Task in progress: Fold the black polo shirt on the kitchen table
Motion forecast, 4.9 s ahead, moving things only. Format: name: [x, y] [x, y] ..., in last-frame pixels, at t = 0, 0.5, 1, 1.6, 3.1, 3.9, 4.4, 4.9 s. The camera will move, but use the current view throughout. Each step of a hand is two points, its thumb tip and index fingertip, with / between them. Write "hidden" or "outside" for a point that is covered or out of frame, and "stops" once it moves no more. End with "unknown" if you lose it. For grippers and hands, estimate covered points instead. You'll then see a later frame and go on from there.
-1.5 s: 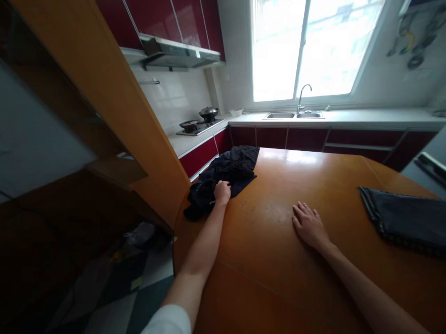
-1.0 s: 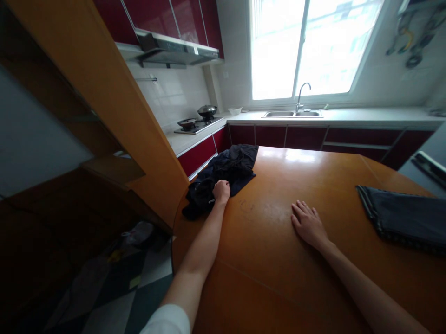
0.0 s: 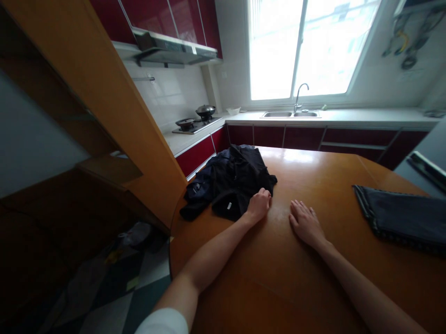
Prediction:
black polo shirt: [242, 180] [251, 185] [258, 189] [280, 204] [296, 220] [293, 215] [293, 216] [293, 224]
left hand: [270, 197]/[271, 198] [286, 208]/[288, 210] [249, 185]/[253, 186] [255, 185]/[259, 185] unknown
right hand: [292, 214]/[291, 202] [294, 214]/[286, 198] [290, 214]/[282, 213] [350, 253]/[335, 246] [375, 230]/[365, 229] [368, 238]/[361, 223] [433, 262]/[414, 250] [415, 305]/[401, 290]

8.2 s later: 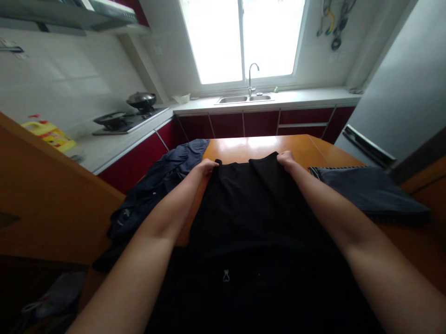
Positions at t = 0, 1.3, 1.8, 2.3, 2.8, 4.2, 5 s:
black polo shirt: [254, 249] [257, 227] stops
left hand: [223, 164]/[218, 164] [222, 155]/[218, 145] [232, 164]/[228, 158] [254, 167]/[256, 161] [249, 171]/[249, 162] [190, 225]/[190, 214] outside/[206, 314]
right hand: [276, 158]/[275, 158] [289, 147]/[293, 143] [270, 164]/[274, 157] [256, 166]/[256, 159] [267, 162]/[268, 155] [284, 242]/[278, 223] outside

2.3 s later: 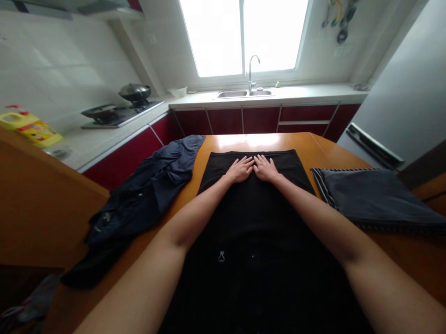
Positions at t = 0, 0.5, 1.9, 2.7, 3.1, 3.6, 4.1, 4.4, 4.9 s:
black polo shirt: [253, 231] [253, 231] [253, 231] [253, 231] [253, 245] stops
left hand: [252, 167]/[254, 160] [246, 171]/[246, 161] [179, 231]/[180, 219] outside outside [261, 288]/[265, 257] [243, 212]/[241, 196] [226, 193]/[219, 181] [220, 175]/[215, 167]
right hand: [254, 165]/[254, 157] [266, 161]/[267, 154] [284, 255]/[277, 232] outside outside outside [271, 231]/[269, 211] [277, 201]/[282, 187] [277, 175]/[283, 167]

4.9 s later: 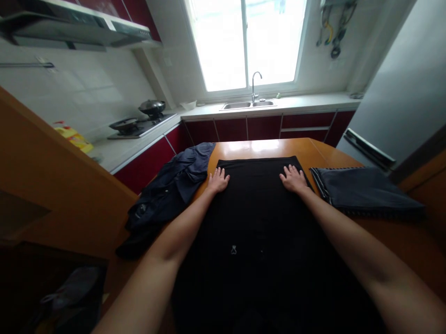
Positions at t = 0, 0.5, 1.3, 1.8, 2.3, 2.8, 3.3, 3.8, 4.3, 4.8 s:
left hand: [230, 175]/[225, 169] [234, 168]/[231, 163] [249, 189]/[246, 179] [265, 217]/[262, 203] [259, 212]/[257, 198] [234, 175]/[228, 169] [245, 165]/[238, 160] [261, 177]/[256, 170] [258, 215]/[255, 200] [270, 247]/[270, 227]
right hand: [280, 174]/[285, 168] [275, 166]/[280, 160] [277, 184]/[278, 175] [282, 208]/[286, 195] [273, 217]/[276, 203] stops

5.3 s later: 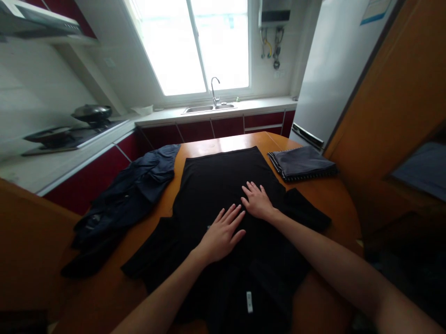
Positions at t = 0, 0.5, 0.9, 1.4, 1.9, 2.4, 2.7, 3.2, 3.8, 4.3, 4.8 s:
left hand: [245, 232]/[247, 212] [245, 230]/[248, 212] [245, 230]/[248, 212] [245, 230]/[248, 213] [245, 229]/[248, 212] [244, 228]/[247, 211] [245, 227]/[247, 211] [245, 228]/[247, 212] [244, 227]/[247, 211] [252, 231]/[258, 216] [266, 225]/[273, 226]

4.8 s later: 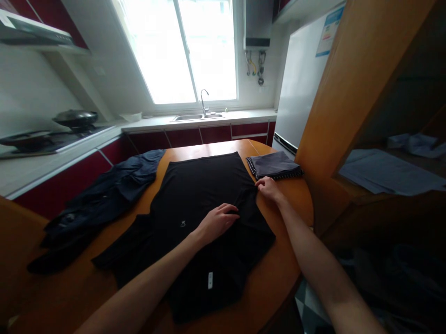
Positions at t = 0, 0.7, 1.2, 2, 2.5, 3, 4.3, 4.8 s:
left hand: [234, 218]/[241, 219] [240, 225]/[250, 217] [268, 268]/[280, 242] [255, 230]/[263, 216] [261, 260]/[276, 244] [258, 239]/[266, 218] [253, 219]/[254, 203] [257, 232]/[260, 213]
right hand: [259, 185]/[254, 186] [256, 186]/[255, 188] [255, 187]/[254, 188] [252, 190]/[253, 189] [254, 187]/[257, 189] [254, 187]/[257, 188] [255, 183]/[257, 187] [252, 178]/[251, 186]

